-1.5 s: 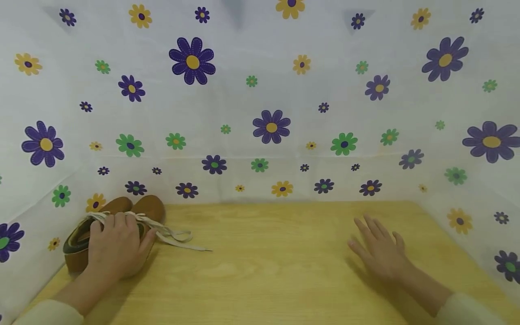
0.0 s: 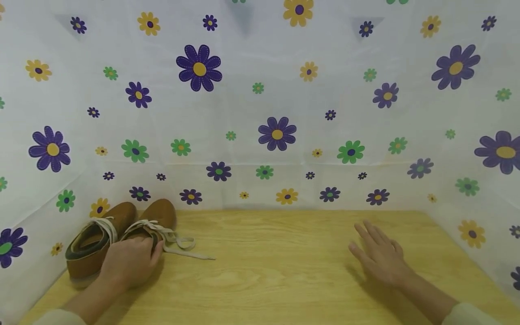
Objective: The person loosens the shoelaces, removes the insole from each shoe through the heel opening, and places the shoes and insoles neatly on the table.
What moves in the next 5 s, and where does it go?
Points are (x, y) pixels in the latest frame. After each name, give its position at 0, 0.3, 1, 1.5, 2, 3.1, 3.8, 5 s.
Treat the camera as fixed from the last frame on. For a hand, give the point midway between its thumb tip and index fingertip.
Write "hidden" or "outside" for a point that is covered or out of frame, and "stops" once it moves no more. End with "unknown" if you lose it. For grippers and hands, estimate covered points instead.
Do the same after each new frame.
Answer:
brown shoe with cream laces: (145, 237) (149, 238) (160, 240) (172, 242) (182, 243) (196, 246) (205, 248) (224, 251)
left hand: (153, 244) (156, 245) (165, 248) (177, 251) (185, 253) (196, 256) (204, 258) (221, 262)

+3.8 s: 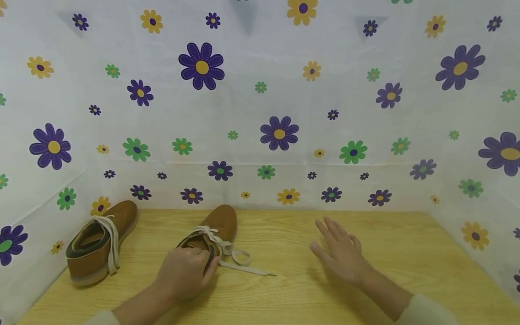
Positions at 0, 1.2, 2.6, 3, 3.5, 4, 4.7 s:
brown shoe with cream laces: (206, 247) (225, 251) (247, 255) (256, 257) stops
left hand: (205, 258) (222, 262) (243, 267) (253, 270) (253, 258) (239, 216) (274, 220)
right hand: (303, 226) (285, 230) (265, 237) (260, 237) (259, 237) (261, 237) (267, 250)

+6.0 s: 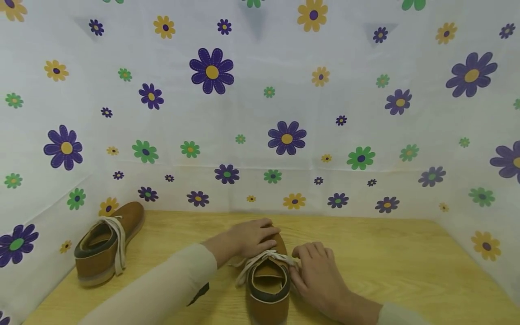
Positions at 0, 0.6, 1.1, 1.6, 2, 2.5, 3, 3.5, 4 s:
left hand: (269, 232) (255, 233) (244, 241) (250, 251) (257, 256) stops
right hand: (282, 256) (291, 260) (284, 258) (288, 267) (285, 273) (302, 253) (300, 239) (300, 239) (296, 247)

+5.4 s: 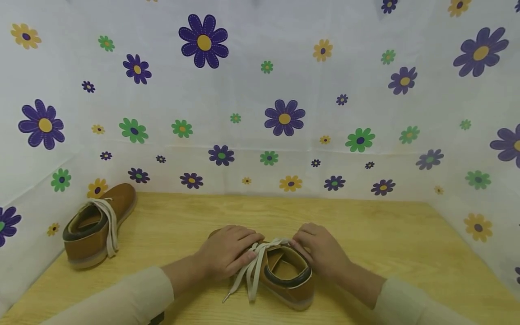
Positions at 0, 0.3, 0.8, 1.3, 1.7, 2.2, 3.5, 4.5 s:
right hand: (281, 240) (281, 240) (284, 242) (283, 242) (283, 244) (284, 245) (286, 245) (289, 246)

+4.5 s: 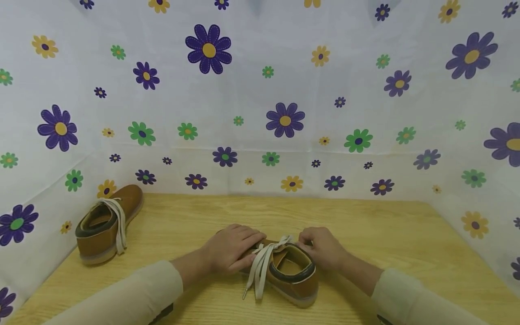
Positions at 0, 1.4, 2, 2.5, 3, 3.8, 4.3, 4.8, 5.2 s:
right hand: (290, 243) (293, 246) (296, 246) (296, 245) (297, 245) (298, 244) (305, 243) stops

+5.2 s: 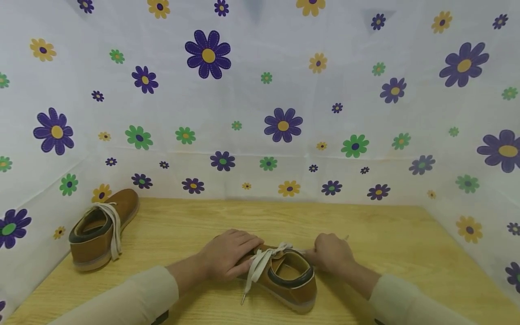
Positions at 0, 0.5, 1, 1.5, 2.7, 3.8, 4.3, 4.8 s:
right hand: (305, 250) (306, 247) (289, 240) (283, 247) (289, 237) (285, 246) stops

